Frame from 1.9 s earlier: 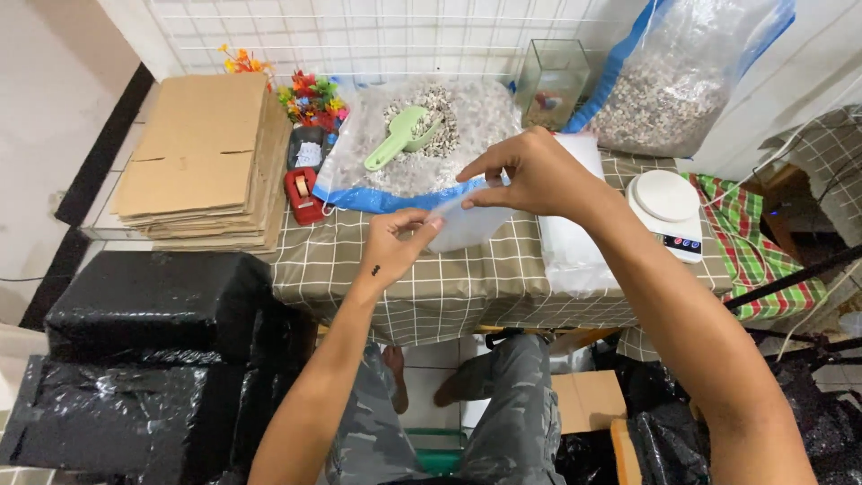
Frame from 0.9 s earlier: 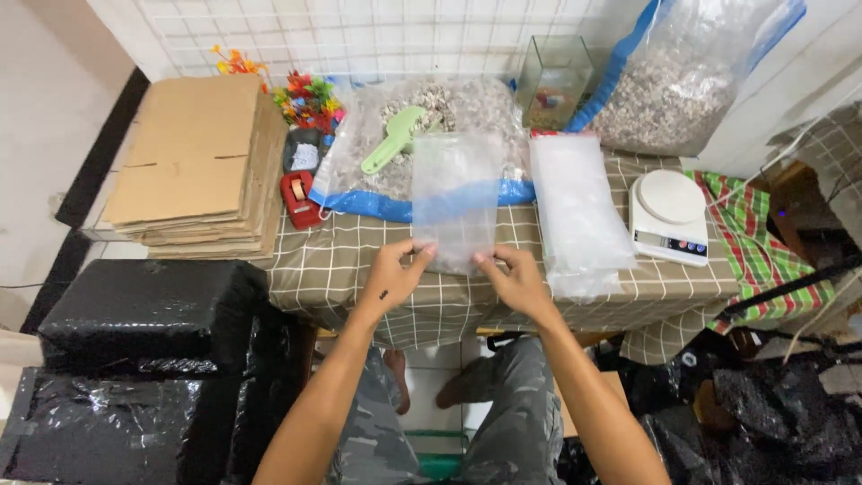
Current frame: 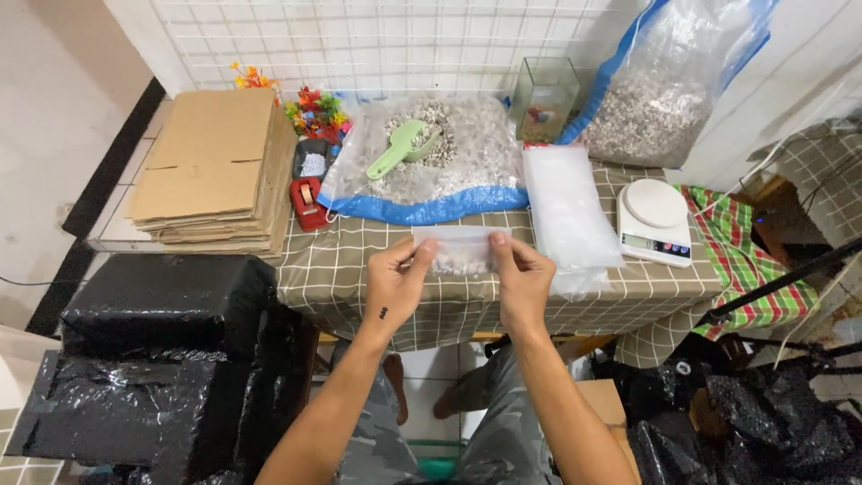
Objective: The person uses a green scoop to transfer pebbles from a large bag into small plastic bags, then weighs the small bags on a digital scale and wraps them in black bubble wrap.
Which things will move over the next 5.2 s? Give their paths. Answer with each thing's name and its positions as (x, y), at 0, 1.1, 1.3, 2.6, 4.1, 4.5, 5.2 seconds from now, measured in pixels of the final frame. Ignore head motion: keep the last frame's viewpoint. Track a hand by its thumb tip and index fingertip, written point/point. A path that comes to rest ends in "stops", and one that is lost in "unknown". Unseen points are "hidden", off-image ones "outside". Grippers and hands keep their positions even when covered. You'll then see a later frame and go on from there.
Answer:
small clear plastic bag of pebbles: (461, 252) (442, 262) (444, 256) (416, 280) stops
left hand: (425, 247)/(431, 246) (410, 201)/(417, 236) (432, 254)/(428, 241) (393, 249)/(392, 251) (394, 234)/(399, 241) (397, 222)/(398, 226) (412, 273)/(407, 242)
right hand: (495, 235)/(488, 238) (461, 238)/(475, 238) (450, 239)/(456, 240) (440, 259)/(441, 259) (452, 248)/(451, 256) (449, 241)/(459, 236) (427, 265)/(432, 234)

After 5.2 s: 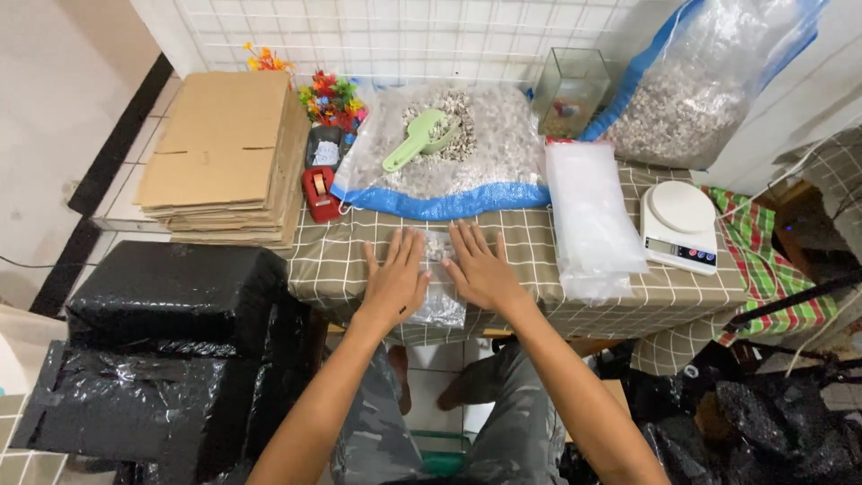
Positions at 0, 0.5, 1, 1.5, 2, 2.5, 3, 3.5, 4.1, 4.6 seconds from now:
left hand: (426, 269)/(422, 235) (413, 242)/(429, 224) (418, 258)/(421, 248) (418, 265)/(421, 246) (414, 264)/(416, 243) (424, 260)/(434, 225) (417, 231)/(431, 215) (422, 243)/(425, 224) (420, 254)/(433, 239) (438, 263)/(444, 230)
right hand: (443, 260)/(448, 227) (454, 243)/(451, 235) (451, 266)/(448, 256) (451, 266)/(456, 246) (454, 263)/(453, 239) (435, 266)/(438, 227) (446, 238)/(442, 216) (455, 253)/(451, 226) (467, 252)/(466, 237) (449, 273)/(444, 238)

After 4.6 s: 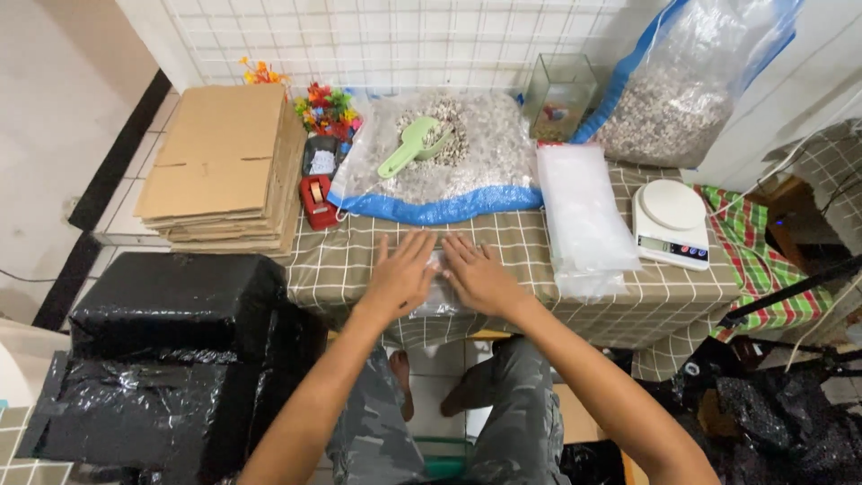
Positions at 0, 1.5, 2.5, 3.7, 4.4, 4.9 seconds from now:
small clear plastic bag of pebbles: (439, 283) (442, 272) (437, 271) (440, 275) (440, 268) (437, 252)
left hand: (435, 269)/(439, 237) (423, 276)/(426, 256) (421, 273)/(421, 262) (437, 295)/(435, 259) (433, 287)/(425, 255) (428, 262)/(426, 243)
right hand: (446, 279)/(440, 245) (468, 276)/(453, 255) (448, 277)/(450, 264) (449, 298)/(447, 261) (441, 303)/(448, 269) (451, 263)/(445, 243)

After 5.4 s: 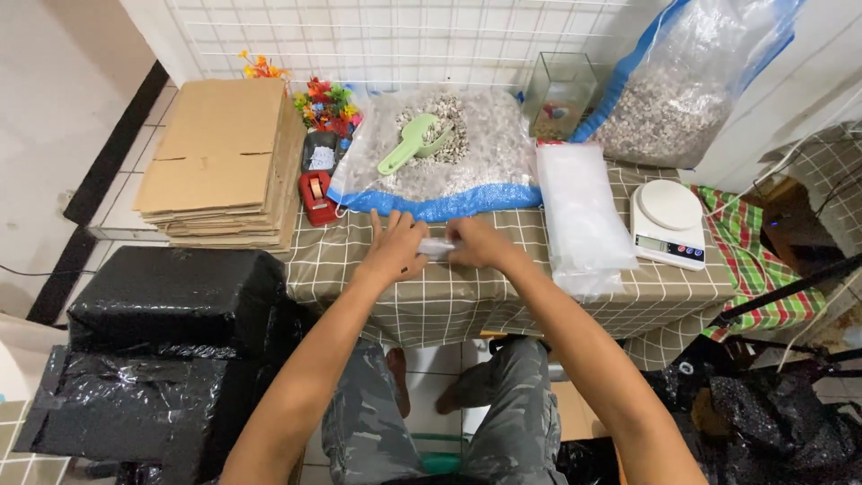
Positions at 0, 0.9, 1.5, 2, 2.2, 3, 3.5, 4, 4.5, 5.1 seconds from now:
small clear plastic bag of pebbles: (435, 248) (434, 258) (440, 256) (443, 256) (442, 256) (436, 251) (440, 257) (438, 255) (436, 253) (443, 267)
left hand: (421, 258)/(423, 239) (422, 282)/(421, 271) (426, 265)/(429, 248) (429, 281)/(424, 278) (425, 282)/(422, 280) (420, 280)/(425, 276) (429, 274)/(438, 240) (416, 244)/(427, 215) (422, 259)/(423, 246) (436, 280)/(435, 243)
right hand: (450, 263)/(449, 247) (456, 284)/(456, 279) (457, 263)/(451, 249) (462, 272)/(464, 266) (464, 270)/(466, 264) (458, 271)/(451, 260) (440, 280)/(443, 246) (462, 243)/(445, 232) (456, 255)/(450, 242) (458, 280)/(454, 252)

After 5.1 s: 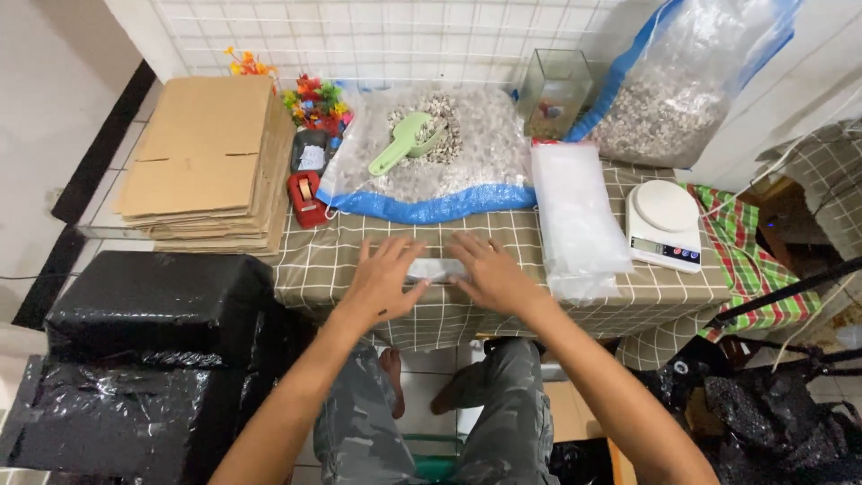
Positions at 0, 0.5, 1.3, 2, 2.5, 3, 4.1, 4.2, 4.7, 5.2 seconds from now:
small clear plastic bag of pebbles: (435, 269) (430, 253) stops
left hand: (427, 283)/(427, 245) (429, 271)/(421, 236) (416, 272)/(403, 234) (532, 333)/(527, 286) (561, 319)/(562, 281) (614, 334)/(620, 295) (666, 381)/(674, 374) (692, 408)/(703, 405) (691, 465)/(689, 462) (621, 453)/(619, 442)
right hand: (451, 283)/(446, 253) (431, 284)/(436, 243) (425, 278)/(444, 238) (532, 303)/(522, 262) (584, 344)/(581, 285) (640, 389)/(622, 319) (641, 425)/(642, 402) (655, 445)/(660, 421) outside outside

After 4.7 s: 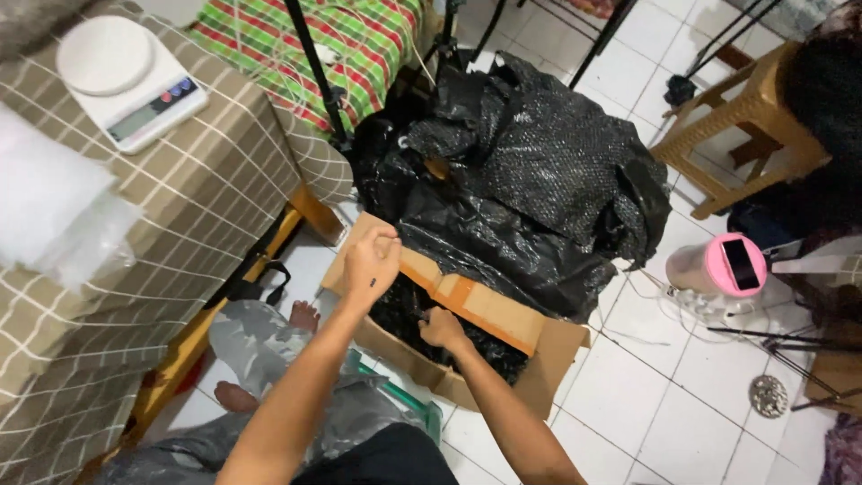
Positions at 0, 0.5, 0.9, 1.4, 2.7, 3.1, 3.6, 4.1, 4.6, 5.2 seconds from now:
piece of black plastic wrap: hidden hidden hidden hidden (110, 417) hidden outside outside hidden hidden
left hand: (395, 245)/(395, 242) (378, 277)/(375, 267) (399, 276)/(399, 267) (389, 281)/(390, 271) (111, 301)/(133, 320) outside outside outside outside outside
right hand: (420, 327)/(426, 325) (495, 318)/(496, 292) (489, 323)/(495, 293) (476, 323)/(484, 304) (303, 239)/(302, 226) outside (16, 376)/outside outside outside outside

